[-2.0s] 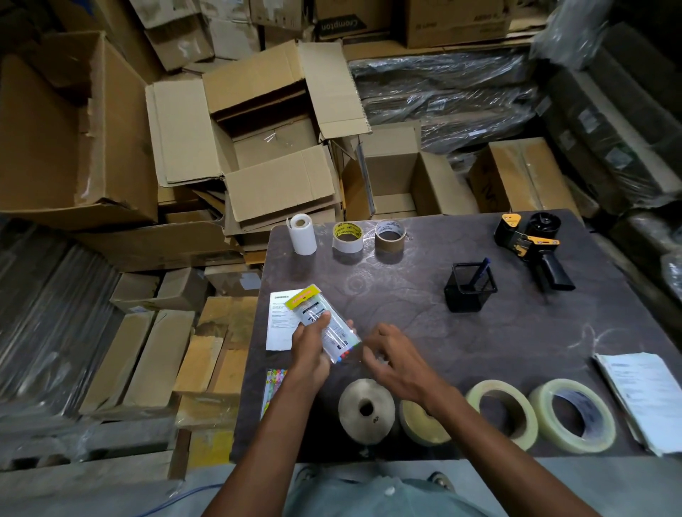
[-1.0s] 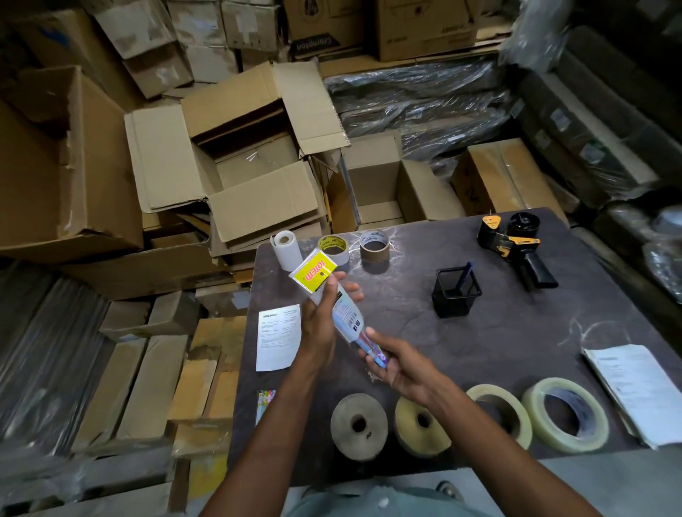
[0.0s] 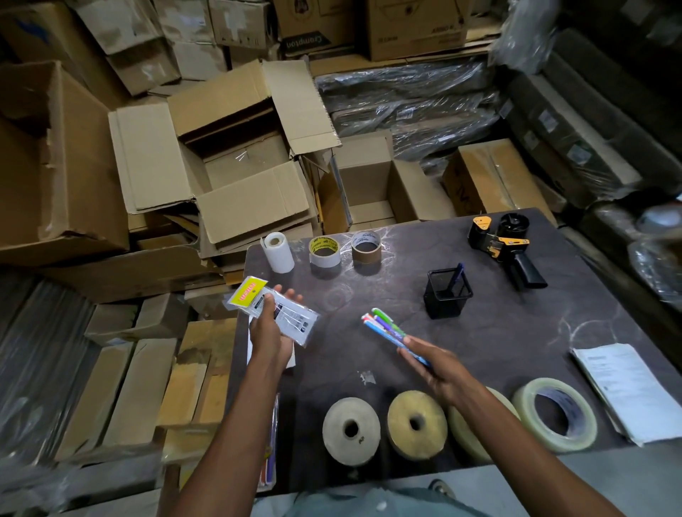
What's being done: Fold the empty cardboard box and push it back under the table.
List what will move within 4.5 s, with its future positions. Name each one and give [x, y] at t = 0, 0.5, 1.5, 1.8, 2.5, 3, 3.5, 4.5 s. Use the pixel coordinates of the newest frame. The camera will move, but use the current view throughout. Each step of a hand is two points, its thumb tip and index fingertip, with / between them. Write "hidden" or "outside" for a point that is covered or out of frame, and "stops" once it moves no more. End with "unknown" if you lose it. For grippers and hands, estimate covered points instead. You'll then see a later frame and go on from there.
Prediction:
clear pen package with yellow header: [274, 311] [321, 365] [318, 371] [323, 383] stops
clear pen package with yellow header: [270, 446] [270, 446] [270, 446] [270, 446] [230, 445] [230, 372] [262, 350] [280, 336]
bunch of colored pens: [396, 337] [410, 326] [405, 328] [411, 332] stops
left hand: [273, 296]/[282, 290] [333, 370]/[330, 363] [315, 376]/[303, 366] [279, 389]/[279, 380] [278, 419]/[246, 396] [285, 358]/[286, 352] [281, 367]/[287, 343] [318, 347]/[315, 338]
right hand: [406, 343]/[404, 341] [413, 331]/[415, 331] [408, 352]/[411, 337] [360, 353]/[352, 355] [307, 374]/[301, 376] [296, 329]/[289, 359] [320, 348]/[314, 332] [338, 369]/[346, 354]

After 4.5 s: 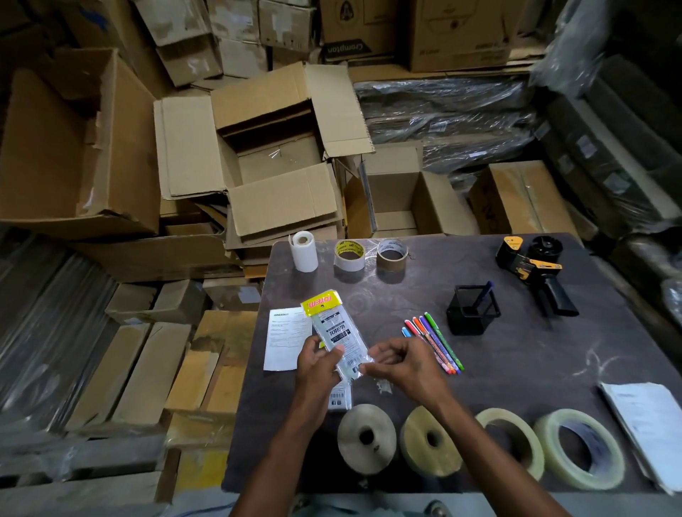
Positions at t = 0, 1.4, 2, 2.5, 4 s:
clear pen package with yellow header: [337, 334] [370, 326] [397, 320] [397, 314] [363, 322]
bunch of colored pens: hidden hidden [389, 377] [406, 383] [424, 338]
left hand: [342, 349]/[339, 341] [347, 320]/[356, 310] [351, 308]/[364, 301] [363, 306]/[368, 302] [332, 316]/[346, 315]
right hand: [362, 374]/[370, 360] [386, 362]/[373, 364] [393, 345]/[378, 359] [381, 354]/[377, 358] [436, 357]/[445, 356]

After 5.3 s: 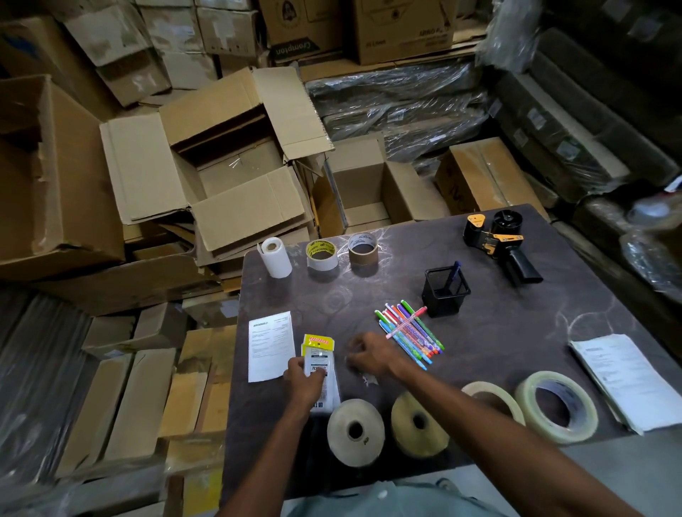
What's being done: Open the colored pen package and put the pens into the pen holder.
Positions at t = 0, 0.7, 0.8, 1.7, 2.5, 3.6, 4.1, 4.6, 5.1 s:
clear pen package with yellow header: [327, 378] [321, 383] [323, 383] [289, 418] [295, 430] [289, 431] stops
clear pen package with yellow header: [318, 373] [320, 371] [322, 370] [287, 412] [295, 423] [292, 429] stops
left hand: [323, 373]/[309, 366] [316, 378]/[308, 367] [317, 377]/[309, 365] [274, 431]/[273, 417] [303, 419]/[286, 402] [339, 378]/[338, 365] [374, 355]/[376, 341] [407, 346]/[401, 333] [399, 345]/[406, 336]
right hand: [352, 361]/[353, 358] [331, 369]/[336, 366] [331, 368]/[337, 367] [324, 373]/[320, 375] [342, 370]/[338, 370] [424, 349]/[427, 342] [437, 350]/[439, 340] [428, 333]/[431, 325] [404, 330]/[414, 325]

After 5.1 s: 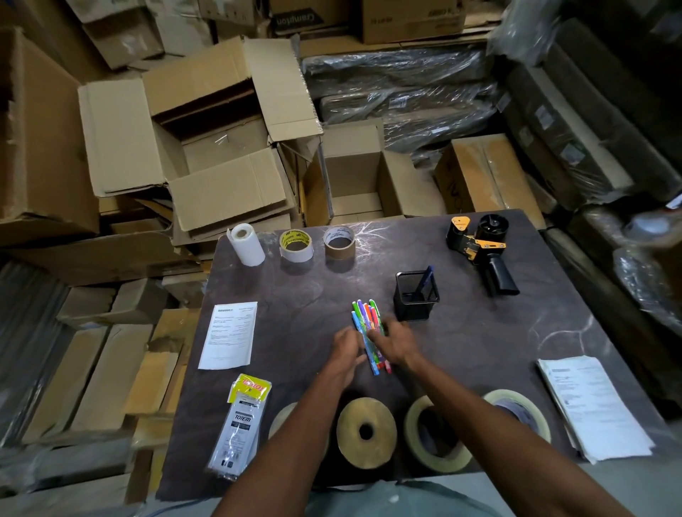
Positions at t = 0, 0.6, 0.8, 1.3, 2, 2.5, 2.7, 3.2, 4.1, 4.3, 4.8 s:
bunch of colored pens: [371, 335] [368, 333] [366, 331] [364, 328] [356, 308] [381, 314] [379, 312] [407, 274] [428, 257] [417, 278] [411, 278]
bunch of colored pens: [371, 333] [366, 330] [364, 329] [361, 327] [353, 307] [380, 314] [378, 312] [407, 274] [428, 257] [417, 278] [413, 277]
left hand: [358, 348]/[365, 340] [359, 340]/[375, 335] [360, 335]/[376, 333] [362, 317]/[376, 327] [374, 308]/[364, 303] [391, 325]/[379, 304] [391, 321]/[380, 305] [387, 285]/[377, 277] [383, 291]/[388, 295] stops
right hand: [368, 332]/[381, 327] [359, 334]/[378, 329] [358, 337]/[376, 328] [367, 341]/[373, 330] [359, 330]/[353, 308] [371, 319]/[367, 317] [368, 316]/[365, 316] [388, 278]/[387, 285] [410, 258]/[413, 260] [412, 257]/[422, 246] [416, 270]/[428, 250]

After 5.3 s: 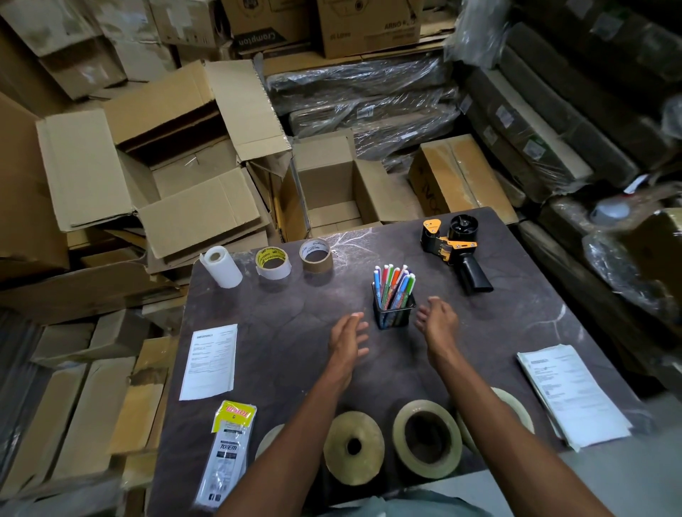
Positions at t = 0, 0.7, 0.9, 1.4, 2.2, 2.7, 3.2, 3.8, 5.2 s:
small white label roll: [222, 267] [222, 267] [222, 267] [222, 267] [220, 267] [222, 265] [225, 265] [229, 267] [256, 310]
small tape roll with yellow core: [273, 263] [273, 263] [273, 263] [273, 263] [272, 263] [274, 264] [274, 263] [274, 264] [302, 307]
left hand: [357, 317]/[365, 317] [317, 349]/[328, 348] [292, 352]/[303, 349] [232, 347]/[242, 341] [237, 280]/[205, 271] [238, 274]/[208, 265] [239, 273]/[211, 263] [236, 273]/[221, 268] [263, 318]/[251, 307]
right hand: [430, 300]/[424, 302] [347, 351]/[341, 351] [319, 356]/[314, 357] [274, 341]/[268, 345] [254, 287]/[281, 260] [258, 284]/[285, 251] [255, 277]/[287, 248] [257, 271]/[286, 251] [283, 321]/[312, 306]

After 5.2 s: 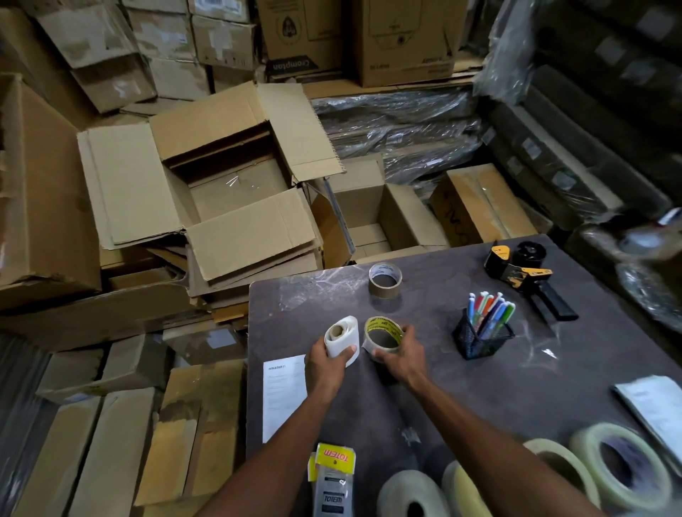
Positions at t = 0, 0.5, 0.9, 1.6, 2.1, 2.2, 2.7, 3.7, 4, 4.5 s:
small white label roll: [342, 339] [359, 349] [359, 350] [358, 353] [356, 358] stops
small tape roll with yellow core: [383, 336] [395, 340] stops
left hand: [355, 348]/[334, 335] [370, 361]/[355, 345] [372, 364]/[356, 346] [378, 377]/[352, 350] [363, 397]/[319, 368] [364, 404]/[323, 377] [421, 458]/[403, 437] outside/[412, 479] outside/[399, 489] outside/[407, 496]
right hand: [370, 351]/[397, 335] [382, 355]/[409, 339] [381, 353]/[409, 337] [392, 372]/[414, 339] [408, 380]/[429, 355] [411, 381]/[430, 360] [432, 416]/[435, 406] outside/[466, 462] outside/[483, 446] outside/[486, 466]

